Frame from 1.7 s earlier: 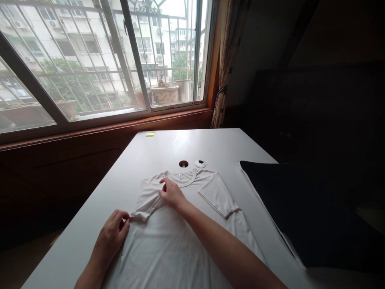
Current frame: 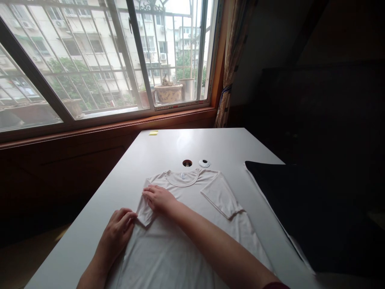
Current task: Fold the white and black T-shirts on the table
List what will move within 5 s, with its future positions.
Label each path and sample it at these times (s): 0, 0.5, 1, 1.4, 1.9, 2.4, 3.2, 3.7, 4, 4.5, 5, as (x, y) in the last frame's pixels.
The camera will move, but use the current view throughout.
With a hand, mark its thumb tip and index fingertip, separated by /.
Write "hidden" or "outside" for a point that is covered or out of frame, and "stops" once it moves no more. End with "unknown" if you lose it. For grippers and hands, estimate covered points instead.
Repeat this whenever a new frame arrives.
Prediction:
white T-shirt: (190, 227) (191, 226) (188, 226) (188, 225) (188, 224) (180, 215) (164, 213) (164, 213) (165, 215) (171, 216) (173, 213)
left hand: (133, 220)/(137, 218) (132, 223)/(137, 219) (152, 238)/(160, 216) (165, 203)/(167, 187) (169, 193)/(166, 180) (159, 184)/(156, 174) (138, 185)/(135, 175) (136, 184)/(133, 175) (136, 184)/(133, 175) (135, 181)/(129, 174) (132, 181)/(124, 177)
right hand: (146, 200)/(142, 195) (142, 194)/(141, 183) (167, 178)/(163, 172) (207, 186)/(204, 176) (206, 190)/(208, 178) (193, 179)/(195, 169) (172, 173)/(174, 164) (175, 174)/(175, 165) (188, 208)/(188, 192) (189, 191)/(187, 177) (191, 183)/(190, 171)

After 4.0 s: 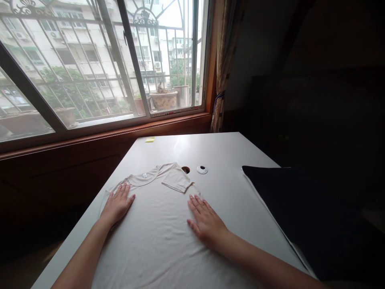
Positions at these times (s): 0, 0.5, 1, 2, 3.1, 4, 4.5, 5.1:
white T-shirt: (164, 227) (170, 228) (172, 224) (174, 224) (178, 218) (172, 217) stops
left hand: (133, 195)/(129, 185) (131, 192)/(125, 185) (128, 193)/(119, 188) (117, 217)/(99, 217) (137, 184)/(133, 177) (127, 233)/(131, 214) (122, 252)/(127, 231) (160, 210)/(160, 195)
right hand: (188, 219)/(187, 201) (188, 200)/(185, 186) (190, 192)/(188, 179) (201, 202)/(194, 186) (209, 215)/(206, 196) (180, 252)/(174, 225) (191, 271)/(182, 239) (176, 224)/(176, 203)

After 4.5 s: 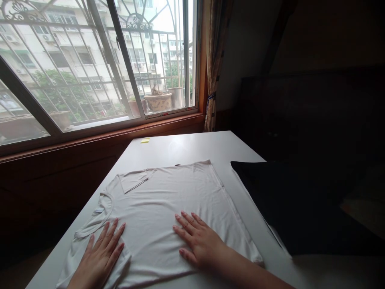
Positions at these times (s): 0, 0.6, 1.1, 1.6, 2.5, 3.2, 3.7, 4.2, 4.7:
left hand: (118, 244)/(124, 225) (154, 204)/(154, 191) (139, 210)/(142, 196) (150, 184)/(148, 175) (152, 174)/(148, 168) (150, 174)/(148, 166) (143, 203)/(146, 190) (126, 243)/(130, 223) (124, 246)/(130, 225)
right hand: (180, 254)/(173, 228) (168, 216)/(169, 198) (204, 198)/(203, 187) (170, 189)/(172, 179) (181, 172)/(183, 164) (206, 167)/(209, 160) (211, 170)/(214, 164) (209, 228)/(204, 210) (214, 232)/(208, 213)

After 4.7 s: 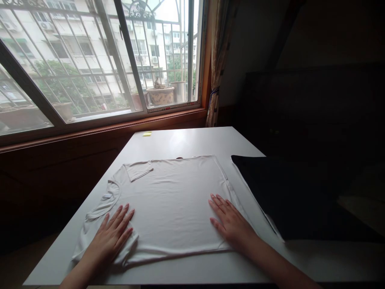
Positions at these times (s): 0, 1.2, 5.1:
left hand: (129, 230)/(134, 211) (171, 185)/(169, 175) (101, 194)/(104, 191)
right hand: (213, 218)/(208, 202) (196, 182)/(198, 172) (269, 181)/(265, 179)

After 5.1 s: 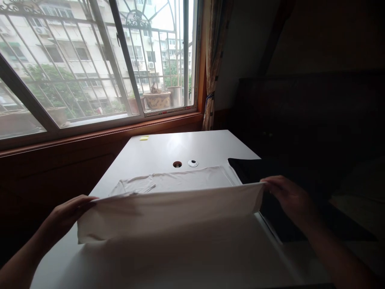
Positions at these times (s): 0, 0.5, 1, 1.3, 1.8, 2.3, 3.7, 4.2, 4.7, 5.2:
white T-shirt: (171, 207) (173, 196) (173, 195) (173, 194) (173, 193) (173, 192) (170, 193) (167, 205) (168, 213) (168, 212)
left hand: (97, 202)/(100, 198) (127, 179)/(126, 182) (125, 177)/(124, 179) (127, 178)/(125, 179) (150, 176)/(148, 178) (148, 173)/(145, 176) (108, 208)/(108, 197) (92, 223)/(93, 213) (141, 194)/(144, 192) (159, 189)/(159, 190)
right hand: (266, 184)/(262, 182) (231, 166)/(229, 167) (227, 165)/(226, 166) (225, 165)/(224, 167) (222, 164)/(222, 166) (220, 163)/(220, 165) (222, 197)/(219, 185) (227, 218)/(222, 202) (226, 184)/(222, 186) (223, 183)/(220, 184)

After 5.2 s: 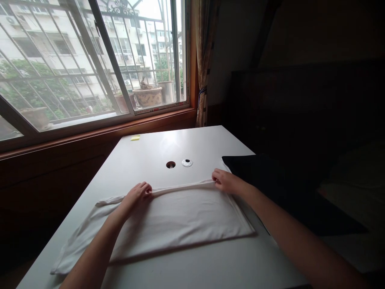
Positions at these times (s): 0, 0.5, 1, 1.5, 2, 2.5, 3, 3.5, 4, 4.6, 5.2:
left hand: (152, 193)/(151, 194) (146, 189)/(145, 191) (151, 189)/(155, 185) (157, 210)/(158, 195) (159, 209)/(159, 194) (165, 195)/(164, 182) (139, 189)/(141, 180) (99, 190)/(101, 186) (128, 215)/(129, 200) (108, 202)/(108, 192) (106, 201)/(103, 192)
right hand: (218, 182)/(215, 183) (217, 176)/(215, 178) (207, 180)/(201, 176) (183, 229)/(180, 207) (214, 204)/(213, 189) (191, 192)/(191, 178) (206, 184)/(206, 172) (208, 184)/(208, 173) (209, 185)/(209, 173) (210, 185)/(210, 174) (220, 179)/(215, 173)

